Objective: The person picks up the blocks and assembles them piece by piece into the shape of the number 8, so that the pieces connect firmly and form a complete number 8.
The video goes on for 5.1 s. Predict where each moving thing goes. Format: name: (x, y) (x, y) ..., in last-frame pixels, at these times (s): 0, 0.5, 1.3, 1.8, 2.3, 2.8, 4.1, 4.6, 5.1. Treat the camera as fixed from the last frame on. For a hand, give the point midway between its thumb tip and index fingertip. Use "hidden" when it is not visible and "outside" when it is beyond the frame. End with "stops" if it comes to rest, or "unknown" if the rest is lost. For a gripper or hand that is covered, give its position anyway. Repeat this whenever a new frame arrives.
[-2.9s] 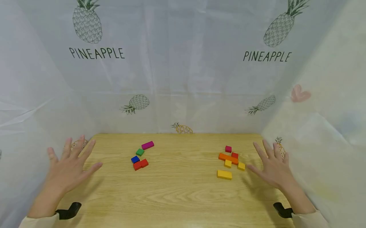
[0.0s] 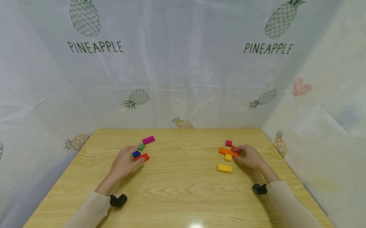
long orange block: (229, 153) (229, 153) (229, 152) (229, 152) (227, 148) (211, 146) (190, 157) stops
right hand: (236, 157) (236, 157) (236, 157) (236, 156) (234, 151) (218, 149) (196, 159) stops

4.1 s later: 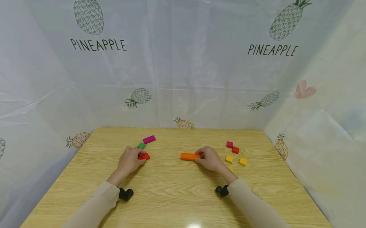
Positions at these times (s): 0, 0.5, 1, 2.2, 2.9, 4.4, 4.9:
small red block: (146, 156) (146, 157) (146, 156) (146, 156) (151, 153) (175, 152) (177, 152)
left hand: (144, 160) (144, 159) (145, 159) (145, 160) (151, 156) (176, 155) (178, 155)

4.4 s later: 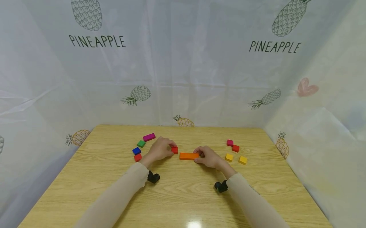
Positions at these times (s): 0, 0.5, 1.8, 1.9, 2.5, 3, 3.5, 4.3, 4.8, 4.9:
left hand: (175, 153) (178, 153) (178, 153) (178, 153) (178, 153) (178, 153) (175, 149) (147, 153) (138, 159) (137, 160)

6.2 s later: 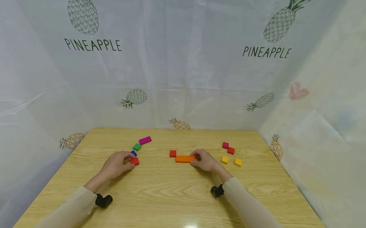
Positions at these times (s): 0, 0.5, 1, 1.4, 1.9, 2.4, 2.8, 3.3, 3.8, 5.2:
small red block: (135, 161) (142, 161) (153, 160) (163, 161) (172, 163) stops
left hand: (134, 164) (141, 163) (152, 163) (162, 165) (171, 166) stops
right hand: (191, 162) (192, 162) (192, 162) (191, 162) (191, 162) (191, 162) (191, 162) (191, 162) (191, 162) (213, 152)

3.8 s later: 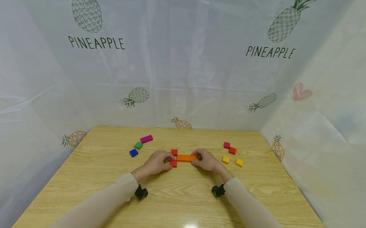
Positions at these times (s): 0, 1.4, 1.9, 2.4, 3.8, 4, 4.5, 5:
small yellow block: (226, 160) (226, 160) (226, 160) (226, 160) (225, 160) (224, 157) (216, 152) (207, 151)
right hand: (192, 161) (214, 151) (228, 155) (230, 159) (227, 162) (226, 159) (218, 154) (209, 153)

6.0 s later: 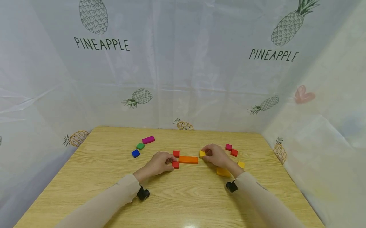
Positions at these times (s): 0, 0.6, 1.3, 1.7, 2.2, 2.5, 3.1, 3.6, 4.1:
right hand: (204, 157) (202, 157) (202, 157) (202, 157) (202, 157) (202, 157) (202, 157) (209, 154) (224, 156)

